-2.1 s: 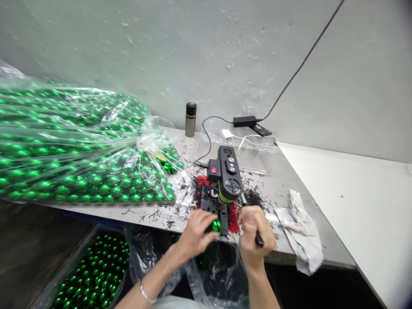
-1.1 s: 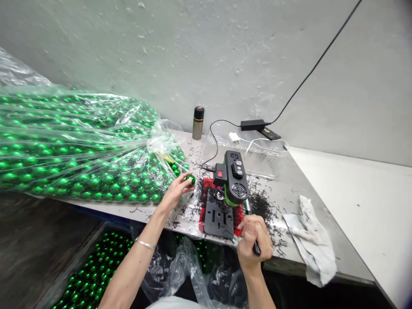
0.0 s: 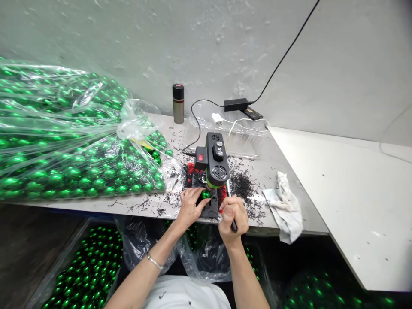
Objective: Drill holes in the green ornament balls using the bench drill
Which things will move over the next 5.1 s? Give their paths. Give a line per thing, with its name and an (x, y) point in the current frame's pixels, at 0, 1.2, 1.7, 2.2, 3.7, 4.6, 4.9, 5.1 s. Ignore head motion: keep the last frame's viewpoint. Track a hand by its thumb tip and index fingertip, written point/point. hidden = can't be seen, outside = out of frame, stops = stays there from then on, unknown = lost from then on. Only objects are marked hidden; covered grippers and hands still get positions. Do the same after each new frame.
green ornament ball: (206, 195) (205, 235) hidden hidden hidden hidden hidden hidden
green ornament ball: hidden hidden hidden (175, 177) (207, 193) (201, 204) (194, 264) (194, 264)
left hand: (207, 197)/(206, 190) (205, 222)/(198, 195) (171, 154)/(171, 152) (181, 175)/(183, 171) (208, 200)/(207, 190) (208, 200)/(207, 191) (200, 207)/(192, 186) (174, 169)/(172, 167)
right hand: (228, 207)/(221, 217) (231, 200)/(226, 211) (229, 204)/(225, 217) (229, 203)/(223, 216) (225, 211)/(218, 218) (236, 197)/(226, 206) (233, 199)/(225, 212) (231, 201)/(223, 213)

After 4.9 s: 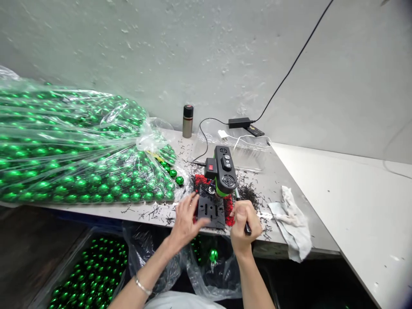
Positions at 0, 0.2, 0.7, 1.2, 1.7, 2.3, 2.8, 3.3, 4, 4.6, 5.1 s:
green ornament ball: (180, 181) (181, 179) (190, 184) (190, 187) (206, 200) (213, 204) (213, 205) (213, 206) (212, 206) (210, 242) hidden
left hand: (208, 217)/(200, 196) (183, 180)/(181, 178) (192, 190)/(189, 180) (192, 186)/(192, 180) (208, 202)/(207, 196) (215, 208)/(214, 200) (214, 211)/(214, 201) (214, 210)/(214, 202) (214, 210)/(214, 202) (217, 249)/(211, 223) (176, 176)/(179, 172)
right hand: (241, 207)/(234, 219) (239, 208)/(232, 220) (239, 210)/(233, 222) (239, 209)/(233, 222) (238, 210)/(233, 222) (237, 211)/(232, 222) (237, 212)/(232, 221) (235, 215)/(230, 224) (228, 222)/(223, 226) (242, 206)/(237, 219) (239, 209)/(233, 220)

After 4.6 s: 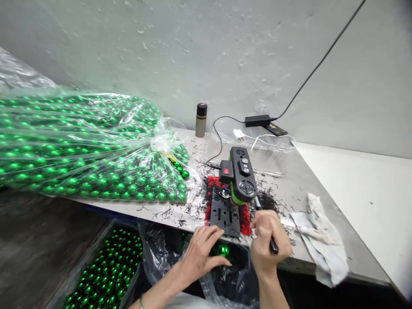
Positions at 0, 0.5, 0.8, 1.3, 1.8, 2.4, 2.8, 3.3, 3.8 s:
green ornament ball: (185, 174) (189, 175) (192, 176) (218, 206) (228, 212) stops
left hand: (231, 260)/(225, 230) (189, 176)/(191, 173) (195, 174)/(197, 170) (221, 206)/(213, 201) (227, 216)/(226, 206) (227, 215)/(227, 207) (202, 216)/(205, 201) (201, 199)/(202, 183) (224, 180)/(229, 171)
right hand: (262, 218)/(256, 233) (259, 221)/(251, 233) (258, 221)/(251, 234) (257, 222)/(251, 235) (256, 222)/(250, 236) (250, 234)/(241, 238) (252, 232)/(246, 241) stops

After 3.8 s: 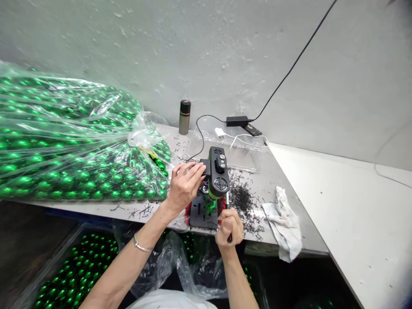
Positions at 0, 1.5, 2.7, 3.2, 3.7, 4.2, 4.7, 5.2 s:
left hand: (202, 175)/(208, 166) (209, 213)/(199, 191) (211, 259)/(205, 234) (210, 202)/(208, 194) (207, 201)/(208, 200) (198, 204)/(201, 205) (209, 199)/(211, 199) (207, 203)/(207, 196)
right hand: (227, 220)/(220, 230) (230, 219)/(221, 229) (234, 210)/(225, 222) stops

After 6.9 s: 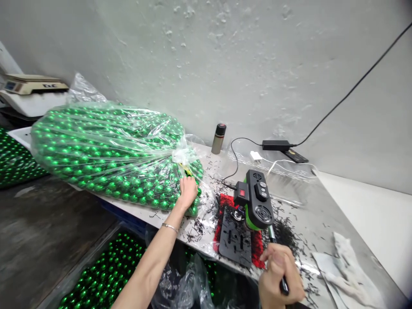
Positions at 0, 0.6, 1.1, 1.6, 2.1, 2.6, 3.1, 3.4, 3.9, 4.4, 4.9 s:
green ornament ball: hidden hidden (204, 227) (200, 231) (218, 231) (230, 233) (238, 234) stops
left hand: (196, 184)/(196, 183) (200, 178)/(200, 170) (208, 225)/(208, 218) (203, 230)/(202, 224) (222, 231)/(219, 223) (233, 238)/(233, 226) (241, 240)/(239, 231) stops
right hand: (274, 253)/(266, 266) (275, 253)/(264, 264) (275, 253)/(264, 265) (275, 254)/(266, 270) (274, 251)/(265, 265) (273, 252)/(266, 265) (273, 253)/(266, 267) (272, 254)/(264, 267) (265, 263)/(255, 269) (265, 264)/(255, 269) (260, 263)/(252, 267)

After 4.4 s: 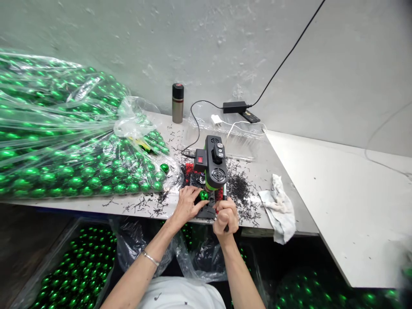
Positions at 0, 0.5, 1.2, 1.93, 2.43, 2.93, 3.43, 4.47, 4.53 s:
small bench drill: (213, 170) (213, 170) (213, 170) (214, 166) (213, 166) (210, 165) (210, 158) stops
green ornament ball: (203, 197) (204, 197) (190, 246) hidden hidden hidden hidden hidden hidden
left hand: (207, 199)/(205, 192) (206, 199)/(205, 191) (188, 254)/(194, 236) (197, 171)/(197, 158) (209, 178)/(207, 176) unknown
right hand: (223, 214)/(217, 219) (220, 214)/(214, 219) (228, 197)/(226, 205) (224, 190)/(221, 189) (212, 183)/(207, 182) (214, 186)/(207, 183) (217, 186)/(210, 179) (216, 221)/(211, 211) (211, 227)/(205, 214)

